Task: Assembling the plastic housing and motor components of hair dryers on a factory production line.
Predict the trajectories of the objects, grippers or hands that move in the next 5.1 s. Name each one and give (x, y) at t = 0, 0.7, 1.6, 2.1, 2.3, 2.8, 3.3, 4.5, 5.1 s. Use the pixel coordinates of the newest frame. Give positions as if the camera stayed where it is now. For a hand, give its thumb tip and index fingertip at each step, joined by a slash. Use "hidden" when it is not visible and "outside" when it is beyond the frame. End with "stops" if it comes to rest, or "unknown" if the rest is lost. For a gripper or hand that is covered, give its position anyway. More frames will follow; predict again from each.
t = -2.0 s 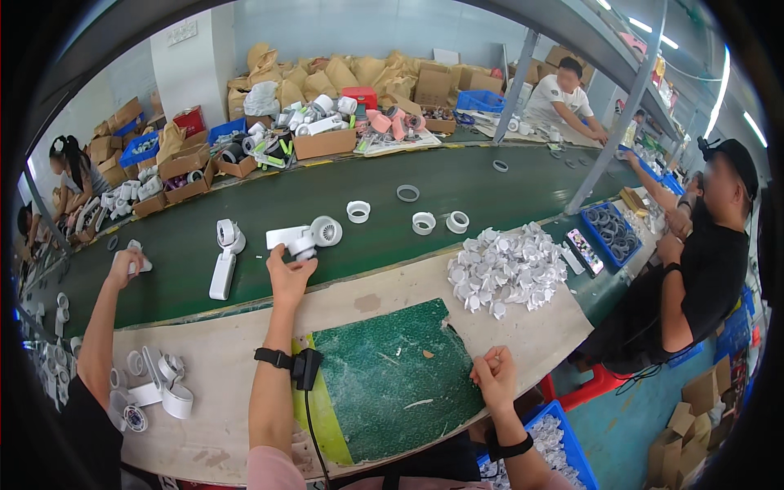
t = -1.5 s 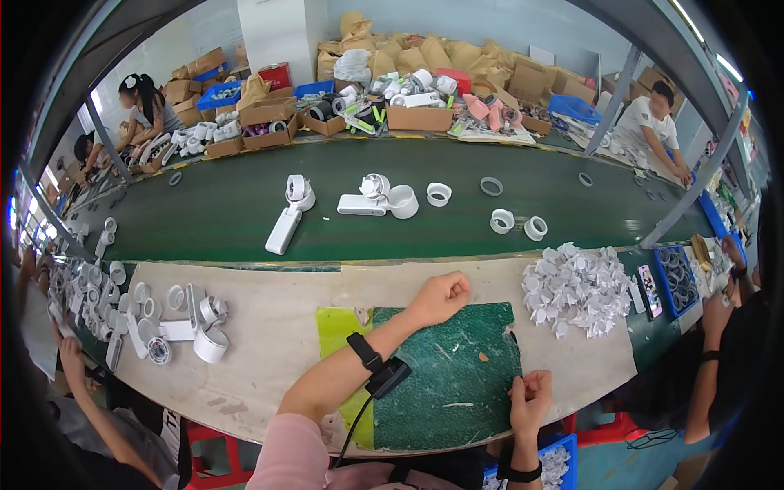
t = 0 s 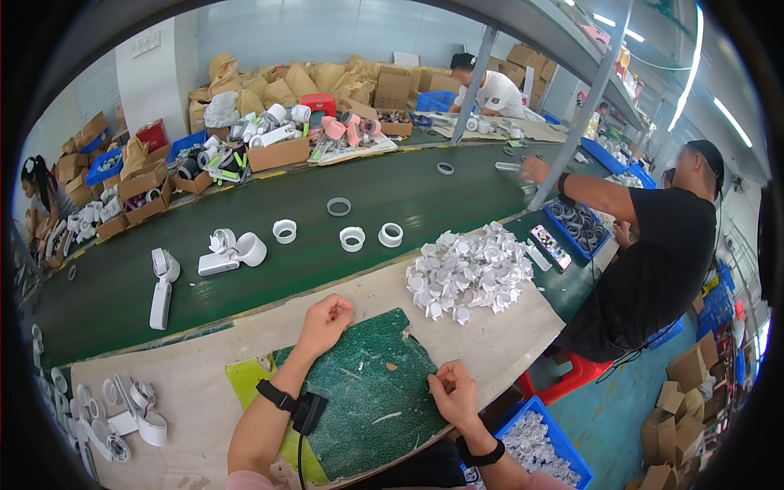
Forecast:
left hand: (351, 313)/(350, 312) (350, 314)/(350, 312) (348, 314)/(348, 313) (338, 312)/(338, 313) (332, 313)/(331, 314) (323, 320)/(320, 323) (325, 322)/(325, 324) (347, 291)/(353, 292) (342, 289)/(347, 291)
right hand: (431, 377)/(440, 378) (431, 377)/(441, 378) (429, 378)/(438, 377) (421, 382)/(430, 378) (418, 385)/(427, 383) (418, 394)/(428, 391) (427, 392)/(434, 392) (435, 378)/(444, 378) (429, 376)/(439, 375)

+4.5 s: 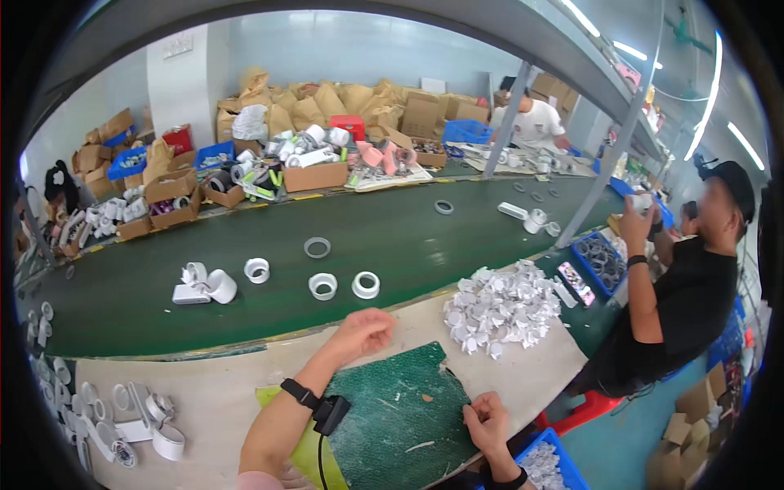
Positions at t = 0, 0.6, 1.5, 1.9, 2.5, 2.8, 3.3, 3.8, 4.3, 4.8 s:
left hand: (387, 321)/(392, 322) (381, 319)/(385, 321) (380, 320)/(384, 323) (403, 318)/(414, 320) outside outside outside outside outside outside

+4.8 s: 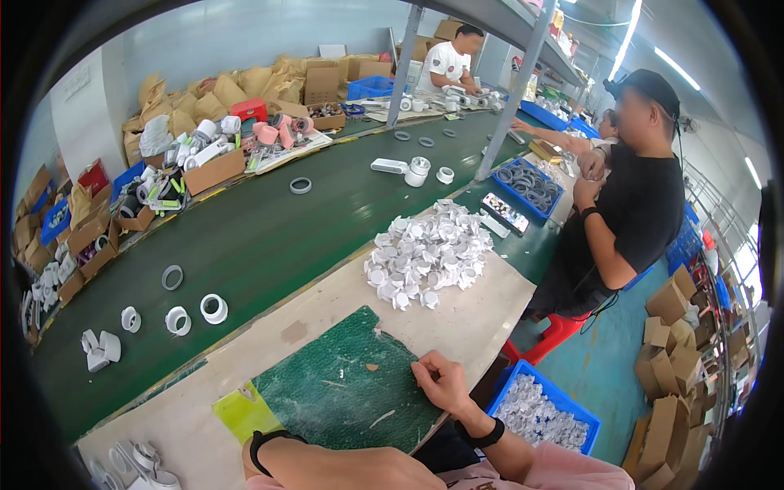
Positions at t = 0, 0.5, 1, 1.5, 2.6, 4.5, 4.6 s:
white hair dryer housing with handle: (414, 170) (414, 170) (414, 170) (414, 170) (348, 241) (349, 246) (347, 248)
left hand: outside outside outside (332, 247)/(342, 252) (429, 300)/(411, 268) (381, 276)/(404, 287) (381, 278)/(403, 288)
right hand: (415, 365)/(419, 370) (413, 369)/(418, 372) (409, 369)/(416, 373) (413, 241)/(417, 239) (386, 217)/(376, 241) (428, 311)/(437, 328) (433, 304)/(435, 330)

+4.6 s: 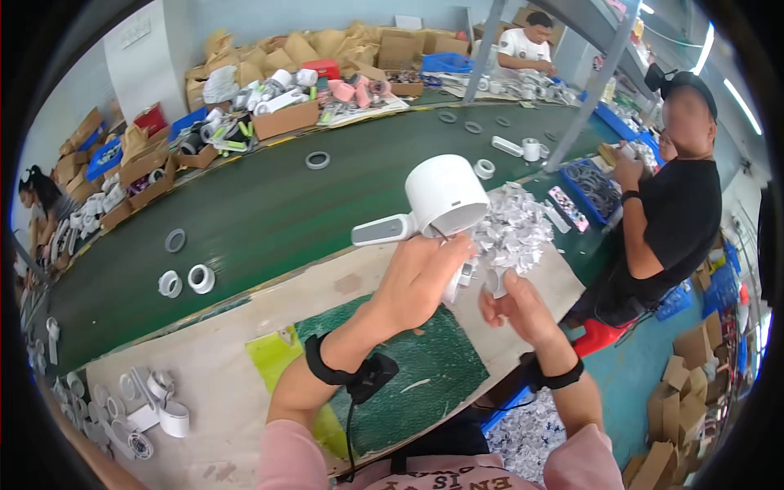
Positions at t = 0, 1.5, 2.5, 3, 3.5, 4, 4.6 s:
white hair dryer housing with handle: (442, 200) (442, 252) (468, 214) (457, 215) (470, 221) (462, 217) (490, 267)
small white fan impeller: (496, 282) hidden (472, 276) (472, 278) (476, 293) (477, 282) (498, 324)
left hand: (457, 241)/(473, 257) (560, 321)/(516, 299) (459, 248)/(473, 266) (460, 245)/(476, 264) (473, 263)/(474, 258) (460, 241)/(484, 268) (490, 302)/(501, 286)
right hand: (494, 279)/(488, 307) (270, 384)/(270, 397) (494, 323)/(499, 289) (501, 308)/(504, 275) (482, 317)/(488, 260) (500, 317)/(504, 303) (512, 317)/(489, 338)

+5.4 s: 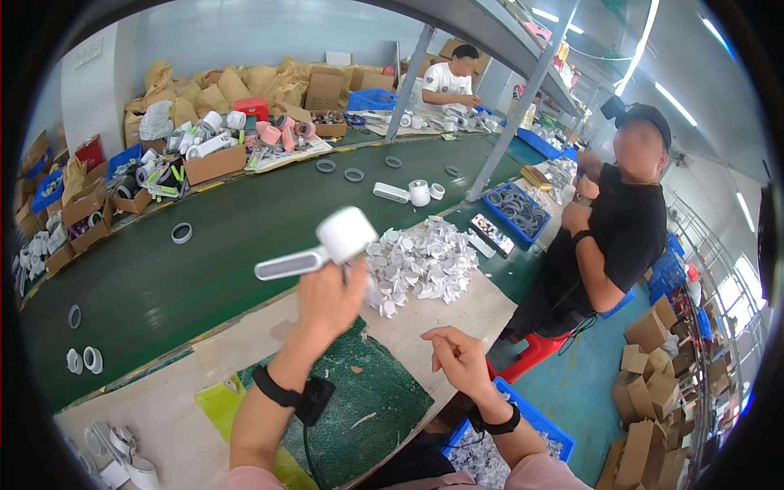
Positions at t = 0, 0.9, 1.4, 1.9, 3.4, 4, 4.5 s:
white hair dryer housing with handle: (342, 238) (198, 262) stops
white hair dryer housing with handle: (416, 192) (416, 192) (416, 192) (416, 192) (420, 287) (357, 267) (365, 268)
left hand: (359, 264)/(348, 271) (320, 256)/(318, 259) (336, 278)/(340, 281) (347, 288)/(348, 291) (429, 330)/(437, 320) (379, 275)/(401, 287) (382, 285)/(400, 295)
right hand: (439, 340)/(428, 338) (447, 349)/(440, 350) (433, 337)/(429, 336) (404, 206)/(407, 176) (438, 316)/(451, 283) (446, 308)/(455, 297) (447, 296)/(460, 283)

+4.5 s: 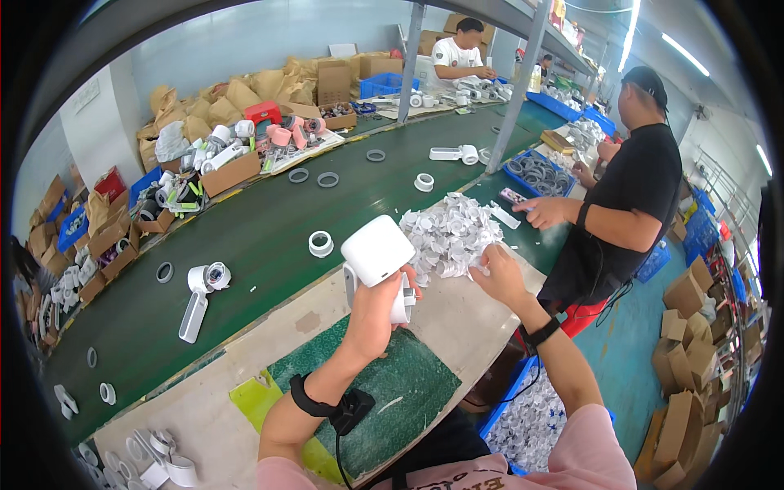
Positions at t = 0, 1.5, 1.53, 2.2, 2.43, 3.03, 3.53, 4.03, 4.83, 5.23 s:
white hair dryer housing with handle: (377, 254) (395, 286) (395, 287) (387, 302) (394, 314) (393, 328) (288, 247) (219, 254) stops
small white fan impeller: (479, 266) (453, 321) (453, 321) (453, 343) (456, 357) hidden hidden hidden hidden hidden
left hand: (392, 269)/(413, 278) (436, 305)/(443, 289) (437, 305)/(443, 289) (443, 318)/(448, 309) (446, 332)/(455, 319) (454, 346)/(461, 339) (323, 277)/(288, 250) (389, 275)/(393, 275) (375, 272)/(378, 265) (388, 284)/(391, 266)
right hand: (471, 273)/(484, 259) (435, 337)/(446, 296) (434, 337)/(445, 295) (459, 336)/(453, 285) (461, 351)/(457, 294) (455, 356)/(454, 292) (447, 339)/(449, 327) (444, 341)/(444, 338) (440, 343)/(438, 342) (439, 343)/(438, 340)

